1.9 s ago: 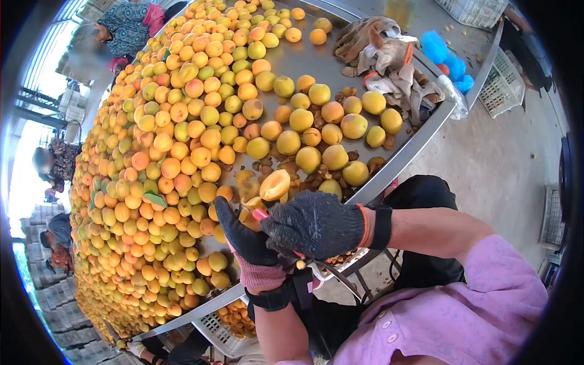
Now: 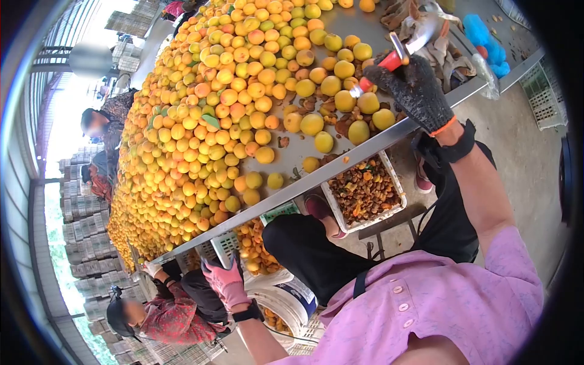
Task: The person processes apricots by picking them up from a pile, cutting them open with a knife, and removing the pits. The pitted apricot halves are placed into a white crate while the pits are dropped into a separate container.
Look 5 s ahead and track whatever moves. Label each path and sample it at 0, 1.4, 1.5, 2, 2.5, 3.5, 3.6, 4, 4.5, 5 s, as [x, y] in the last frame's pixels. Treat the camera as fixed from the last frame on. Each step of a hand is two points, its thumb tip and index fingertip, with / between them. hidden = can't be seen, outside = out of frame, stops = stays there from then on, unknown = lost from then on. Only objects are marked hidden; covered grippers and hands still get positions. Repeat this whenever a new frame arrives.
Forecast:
red-handled curved knife: [394, 59] [336, 259] [340, 258] [333, 277] [335, 276] [376, 260] [384, 260] [393, 240] [385, 231] [373, 231]
orange apricot: hidden [316, 253] [321, 256] [321, 277] [318, 285] [344, 243] [358, 248] [394, 247] [373, 232] [341, 229]
left hand: [223, 257]/[203, 261] [288, 251]/[315, 228] [307, 258]/[315, 231] [317, 274]/[314, 253] [284, 281]/[319, 263] [295, 237]/[335, 202] [311, 252]/[335, 204] [381, 268]/[357, 200] [375, 240]/[362, 203] [340, 239]/[337, 218]
right hand: [366, 78]/[377, 77] [339, 281]/[347, 260] [342, 281]/[352, 261] [336, 293]/[347, 279] [340, 291]/[354, 277] [380, 281]/[383, 266] [384, 281]/[391, 264] [390, 273]/[393, 249] [381, 266]/[379, 246] [378, 259]/[380, 242]

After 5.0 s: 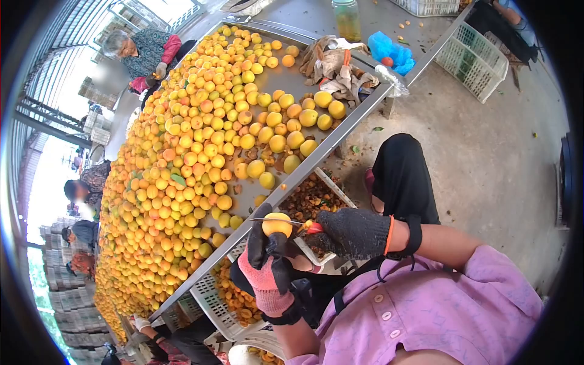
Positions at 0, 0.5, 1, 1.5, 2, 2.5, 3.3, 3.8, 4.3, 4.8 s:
red-handled curved knife: [308, 226] [271, 230] [240, 172] [216, 146] [237, 132] [262, 139] [258, 159] [252, 174] [260, 196] [269, 130]
orange apricot: [276, 226] [256, 228] [207, 196] [225, 168] [214, 187] [220, 173] [232, 163] [232, 161] [233, 167] [205, 203]
left hand: [275, 232]/[272, 220] [248, 218]/[250, 210] [226, 187]/[215, 178] [224, 169]/[229, 164] [209, 180]/[214, 173] [231, 174]/[207, 158] [245, 166]/[222, 149] [228, 161]/[233, 156] [221, 162]/[237, 164] [188, 197]/[204, 196]
right hand: [320, 248]/[319, 236] [292, 247]/[285, 235] [250, 197]/[249, 176] [215, 156]/[223, 163] [225, 155]/[224, 145] [242, 155]/[241, 151] [245, 164]/[245, 160] [247, 182]/[241, 165] [256, 197]/[246, 180] [252, 143]/[266, 139]

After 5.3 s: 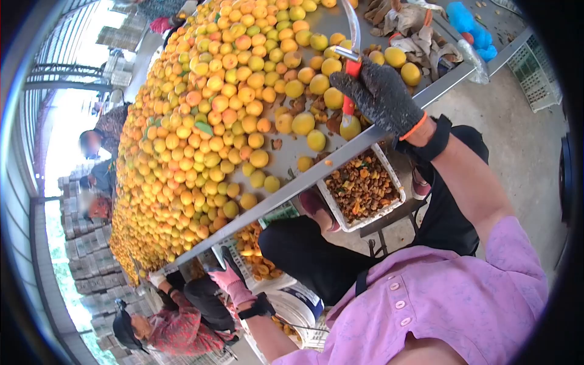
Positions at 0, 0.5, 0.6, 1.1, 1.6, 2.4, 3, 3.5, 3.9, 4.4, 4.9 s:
red-handled curved knife: [353, 62] [340, 62] [337, 50] [321, 168] [357, 202] [352, 207] [344, 253] [314, 256] [293, 282] [324, 256] [356, 235]
yellow-orange apricot: [285, 123] [285, 123] [279, 118] [299, 193] [341, 228] [338, 253] [323, 257] [292, 263] [265, 269] [290, 254] [323, 240]
left hand: [224, 252]/[205, 266] [291, 136]/[277, 106] [286, 130]/[267, 106] [312, 186]/[300, 163] [349, 232]/[343, 209] [313, 239]/[338, 226] [287, 253]/[324, 228] [246, 263]/[294, 235] [212, 264]/[258, 241] [224, 259]/[288, 216] [302, 263]/[319, 206]
right hand: [335, 84]/[345, 86] [344, 77]/[354, 69] [340, 68]/[348, 55] [331, 202]/[322, 156] [345, 234]/[344, 210] [355, 229]/[358, 212] [344, 275]/[355, 256] [315, 274]/[336, 255] [304, 307]/[298, 288] [328, 280]/[331, 252] [352, 256]/[343, 225]

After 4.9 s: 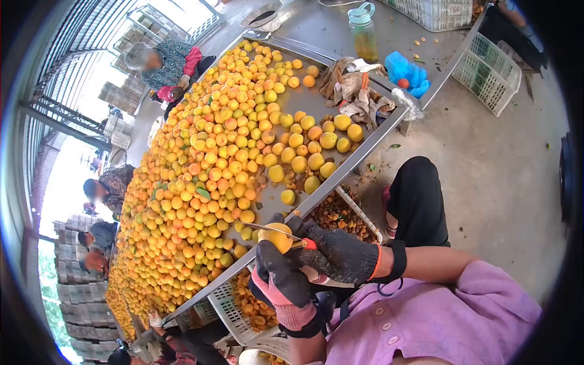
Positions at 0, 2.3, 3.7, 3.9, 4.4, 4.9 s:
red-handled curved knife: [303, 242] hidden [260, 156] [275, 171] [284, 187] [285, 156]
yellow-orange apricot: [276, 238] hidden [245, 199] [252, 197] [262, 195] [259, 195]
left hand: [260, 244]/[274, 223] [252, 208]/[261, 208] [254, 198]/[242, 185] [257, 197]/[244, 183] [265, 193]/[259, 180] [271, 192]/[253, 180]
right hand: [302, 255]/[294, 236] [280, 222]/[273, 217] [249, 172]/[249, 167] [257, 185]/[257, 176] [271, 197]/[268, 189] [266, 168]/[269, 171]

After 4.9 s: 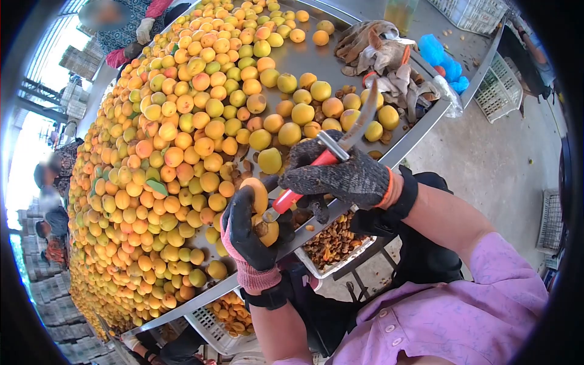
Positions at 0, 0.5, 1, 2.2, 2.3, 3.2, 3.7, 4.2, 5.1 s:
red-handled curved knife: [329, 154] [305, 239] [318, 179] [338, 187] [307, 207] [306, 124] [363, 84] [387, 46] [392, 270]
yellow-orange apricot: [260, 214] [252, 198] [271, 190] [242, 196] [247, 193] [203, 263] hidden hidden hidden
yellow-green apricot: hidden hidden hidden hidden hidden hidden hidden [299, 111] [373, 313]
left hand: [279, 207]/[250, 187] [256, 190]/[255, 181] [281, 189]/[266, 170] [231, 188]/[225, 177] [251, 194]/[227, 179] [182, 251]/[199, 240] [181, 302]/[163, 305] [299, 121]/[279, 99] [387, 302]/[347, 277]
right hand: [291, 176]/[290, 178] [285, 238]/[280, 222] [286, 197]/[291, 189] [303, 212]/[298, 193] [298, 208]/[290, 186] [304, 148]/[309, 144] [357, 100]/[365, 101] [381, 57]/[379, 56] [408, 291]/[396, 269]

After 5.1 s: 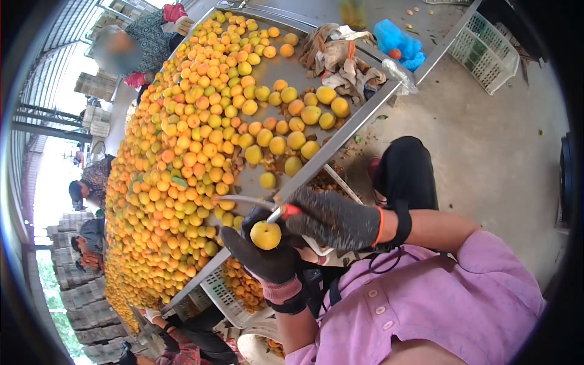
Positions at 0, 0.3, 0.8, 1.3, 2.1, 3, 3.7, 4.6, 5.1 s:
red-handled curved knife: [283, 210] [291, 259] [277, 277] [253, 283] [264, 278] [285, 230] [277, 241] [237, 217] [238, 182]
yellow-green apricot: [266, 235] [274, 261] [256, 289] [234, 292] [235, 280] [254, 231] [244, 243] [213, 218] [220, 183]
left hand: [275, 229]/[245, 206] [267, 252]/[269, 236] [223, 288]/[257, 270] [226, 284]/[204, 276] [192, 284]/[196, 247] [251, 244]/[238, 217] [226, 254]/[243, 219] [215, 207]/[218, 208] [224, 181]/[221, 173]
right hand: [294, 226]/[294, 213] [295, 273]/[304, 259] [280, 290]/[292, 277] [254, 294]/[268, 283] [278, 293]/[282, 279] [295, 259]/[286, 235] [294, 266]/[284, 244] [248, 228]/[253, 215] [249, 196]/[237, 193]

